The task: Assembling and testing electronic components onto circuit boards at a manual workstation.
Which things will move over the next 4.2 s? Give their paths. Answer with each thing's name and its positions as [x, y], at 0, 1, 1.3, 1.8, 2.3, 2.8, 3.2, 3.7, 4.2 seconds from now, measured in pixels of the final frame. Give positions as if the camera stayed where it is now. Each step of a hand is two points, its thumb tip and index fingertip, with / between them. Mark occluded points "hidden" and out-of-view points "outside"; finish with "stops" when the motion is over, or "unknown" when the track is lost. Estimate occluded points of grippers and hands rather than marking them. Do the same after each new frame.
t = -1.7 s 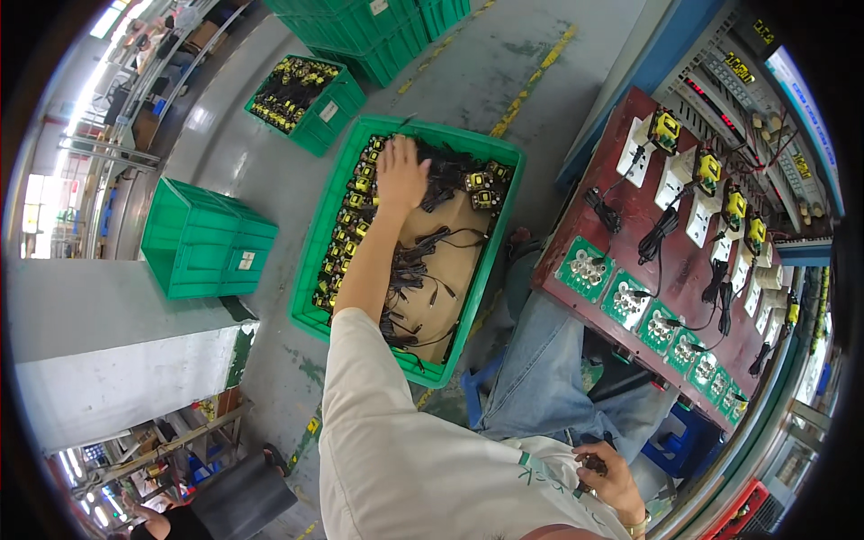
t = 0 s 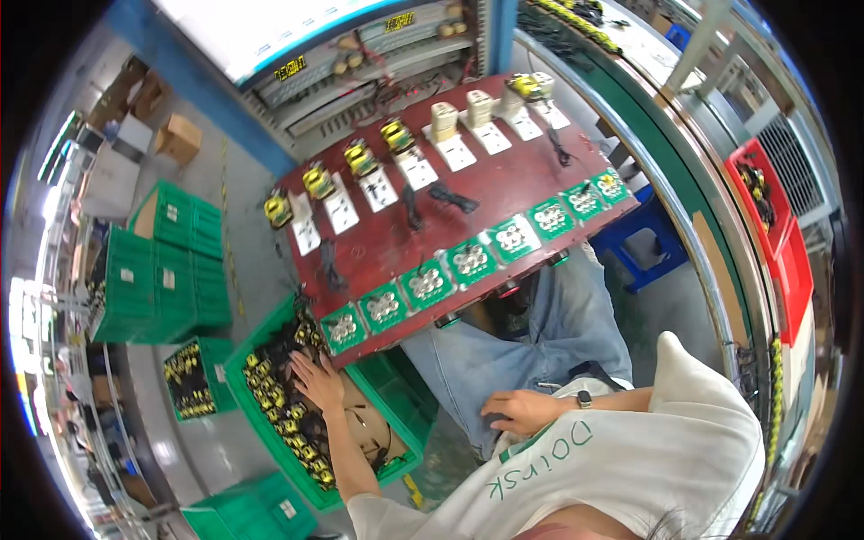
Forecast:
yellow power board with black cable: [524, 86] [524, 86] [505, 89] [507, 7] [588, 84] [543, 81] [494, 76] [469, 89] [487, 101]
left hand: [326, 361]/[297, 351] [499, 349]/[506, 336] [572, 383]/[573, 369] [536, 399]/[537, 383] [639, 256]/[627, 212] [579, 229]/[550, 203] [575, 208]/[584, 199] [521, 203]/[507, 178] [480, 188]/[466, 170]
right hand: [497, 426]/[483, 416] [571, 129]/[579, 126] [499, 86]/[511, 78] [511, 26]/[520, 24] [565, 83]/[542, 73] [533, 84]/[517, 97] [481, 79]/[489, 83] [461, 94]/[475, 91] [488, 89]/[505, 92]

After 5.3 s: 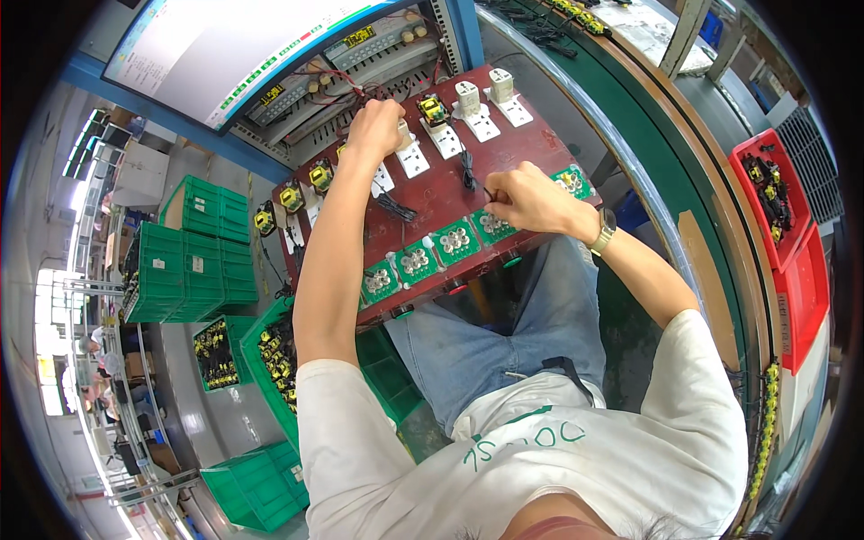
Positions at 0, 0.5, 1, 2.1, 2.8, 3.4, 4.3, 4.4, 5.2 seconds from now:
yellow power board with black cable: hidden hidden [562, 10] [716, 184] [712, 181] [613, 206] [381, 132] [380, 130] [381, 124]
yellow power board with black cable: hidden hidden hidden [733, 204] [730, 210] [751, 213] [479, 76] [474, 77] [474, 90]
yellow power board with black cable: hidden hidden hidden hidden hidden [760, 201] [504, 74] hidden hidden
left hand: [390, 135]/[394, 121] [380, 142]/[384, 115] [440, 384]/[448, 381] [664, 259]/[682, 248] [698, 195]/[719, 168] [603, 232]/[627, 160] [389, 151]/[376, 115] [389, 150]/[376, 114] [385, 146]/[384, 114]
right hand: [498, 209]/[502, 203] [502, 192]/[505, 180] [559, 14]/[588, 18] [717, 199]/[744, 191] [712, 214]/[731, 191] [729, 213]/[749, 184] [482, 89]/[467, 67] [481, 94]/[464, 73] [478, 107]/[457, 85]

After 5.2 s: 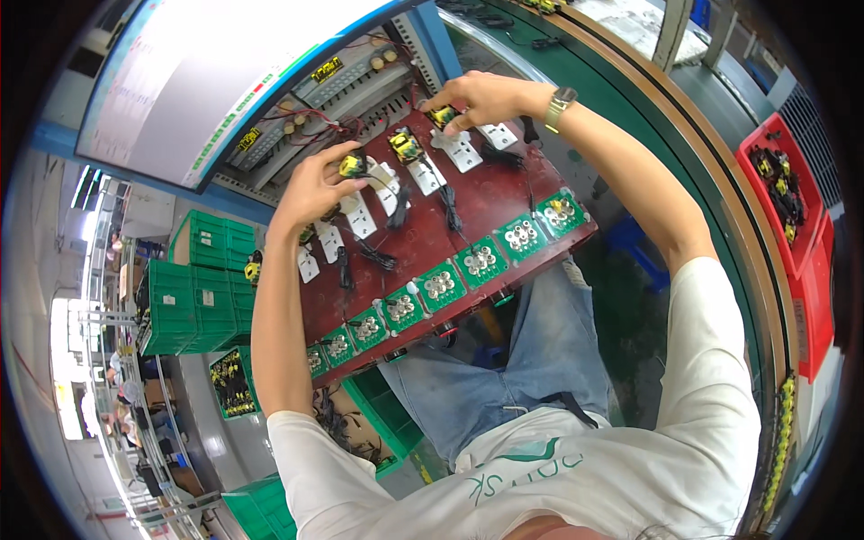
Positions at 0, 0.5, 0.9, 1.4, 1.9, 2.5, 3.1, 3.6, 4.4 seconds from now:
yellow power board with black cable: hidden hidden [472, 82] [466, 86] [469, 89] [474, 102] [474, 102] [474, 102] [479, 94]
left hand: [359, 188]/[357, 152] [366, 194]/[361, 153] [370, 207]/[362, 182] [401, 240]/[401, 231] [390, 210]/[400, 202] [433, 294]/[438, 283] [420, 270]/[419, 263] [429, 270]/[424, 263] [442, 283]/[433, 274]
right hand: [453, 133]/[430, 110] [454, 137]/[429, 109] [469, 85]/[458, 74] [460, 87]/[460, 89] [466, 99]/[466, 98] [524, 159]/[554, 162] [513, 217]/[525, 212] [513, 219]/[524, 213] [563, 164]/[575, 169]

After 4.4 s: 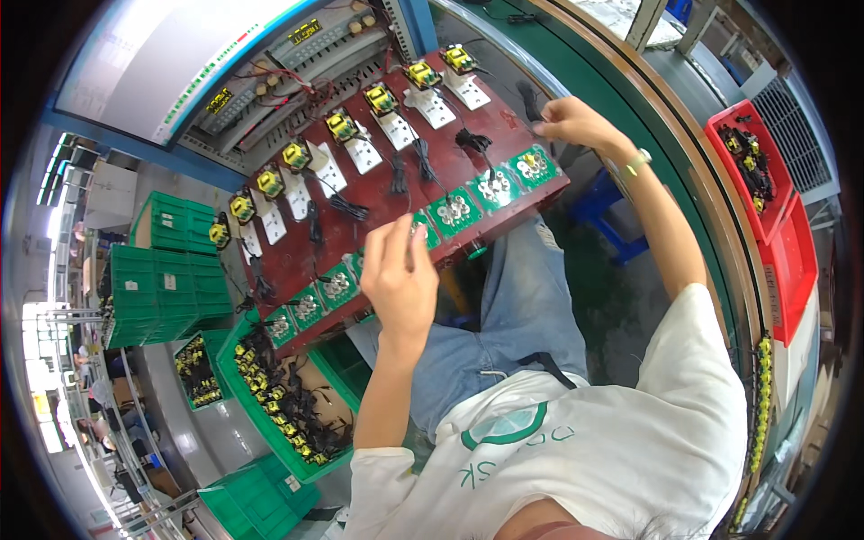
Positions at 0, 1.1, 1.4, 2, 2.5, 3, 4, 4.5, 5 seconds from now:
left hand: [420, 231]/[411, 222] [452, 206]/[441, 204] [421, 263]/[413, 255] [447, 330]/[443, 328] [481, 263]/[475, 270] [359, 291]/[345, 278] [281, 326]/[271, 327] [283, 311]/[281, 318] [273, 315]/[270, 328]
right hand: [536, 129]/[547, 134] [537, 153]/[541, 146] [519, 165]/[527, 147] [472, 198]/[481, 183] [484, 228]/[490, 203] [382, 252]/[394, 244] [321, 286]/[329, 270] [310, 293]/[316, 286] [280, 280]/[286, 266]

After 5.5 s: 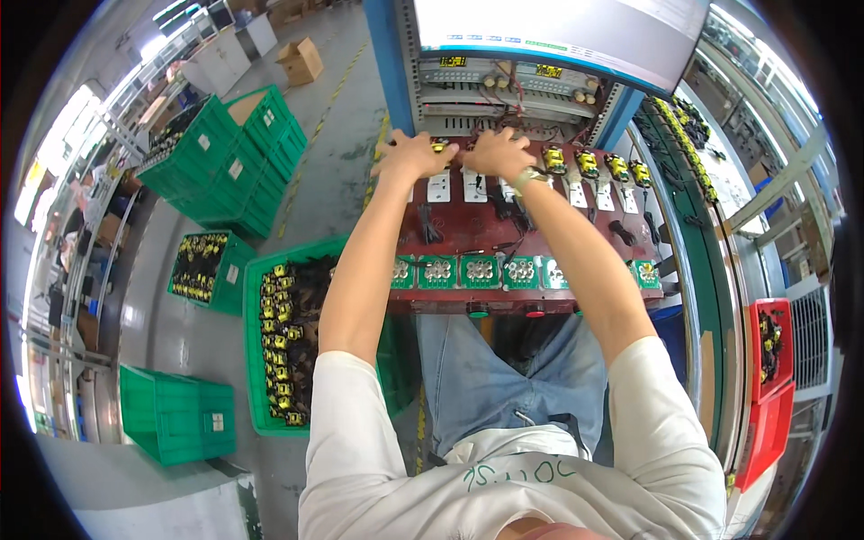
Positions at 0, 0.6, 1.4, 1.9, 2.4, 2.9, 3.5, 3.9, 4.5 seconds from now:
yellow power board with black cable: [389, 156] [384, 156] [248, 299] [351, 300] [336, 319] [336, 319] [336, 319] [336, 319] hidden
yellow power board with black cable: [439, 146] [433, 146] [261, 319] [357, 325] [345, 334] [345, 334] [345, 334] [345, 334] hidden
yellow power board with black cable: [471, 146] [481, 68] [625, 374] [539, 416] [481, 398] [404, 382] [348, 367] [363, 355] hidden
yellow power board with black cable: [514, 139] [535, 66] [629, 345] [550, 400] [484, 391] [309, 393] [300, 357] hidden hidden
left hand: [446, 147]/[418, 142] [446, 147]/[410, 153] [267, 313]/[256, 299] [363, 339]/[362, 312] [365, 344]/[353, 312] [330, 395]/[329, 394] [329, 374]/[314, 377] [364, 366]/[350, 362] [342, 351]/[337, 361]
right hand: [462, 150]/[493, 141] [467, 82]/[498, 85] [638, 358]/[620, 371] [550, 405]/[541, 419] [477, 409]/[470, 402] [320, 319]/[316, 330] [376, 379]/[369, 378] [453, 404]/[446, 407] [583, 373]/[572, 376]

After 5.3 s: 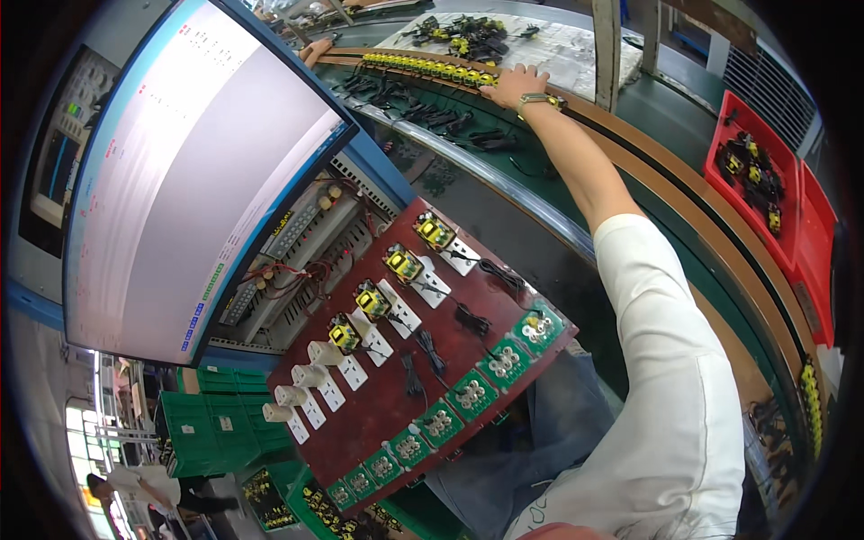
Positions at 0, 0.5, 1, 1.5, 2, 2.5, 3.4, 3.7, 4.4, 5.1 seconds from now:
yellow power board with black cable: [489, 81] [612, 138] [728, 242] [730, 265] [729, 299] [372, 532] hidden hidden [272, 390] [267, 405]
yellow power board with black cable: hidden hidden [752, 268] [757, 287] [722, 321] outside [278, 373] [282, 376] [291, 380] [291, 380]
yellow power board with black cable: hidden hidden [762, 284] [766, 294] [766, 278] [702, 440] [292, 351] [298, 354] stops
yellow power board with black cable: hidden [680, 179] [776, 300] [762, 326] [737, 365] [683, 425] [313, 337] hidden hidden [323, 335]
left hand: outside/[406, 539] [461, 523]/[449, 505] [680, 375]/[702, 345] [743, 307]/[774, 274] [729, 348]/[739, 294] outside/[364, 519] [287, 377]/[276, 357] [293, 379]/[277, 358] [277, 388]/[261, 385] [249, 397]/[265, 406]
right hand: [485, 84]/[514, 74] [606, 141]/[625, 130] [750, 284]/[768, 271] [758, 296]/[777, 274] [759, 285]/[768, 260] [706, 475]/[686, 385] [289, 371]/[290, 344] [301, 370]/[295, 345] stops

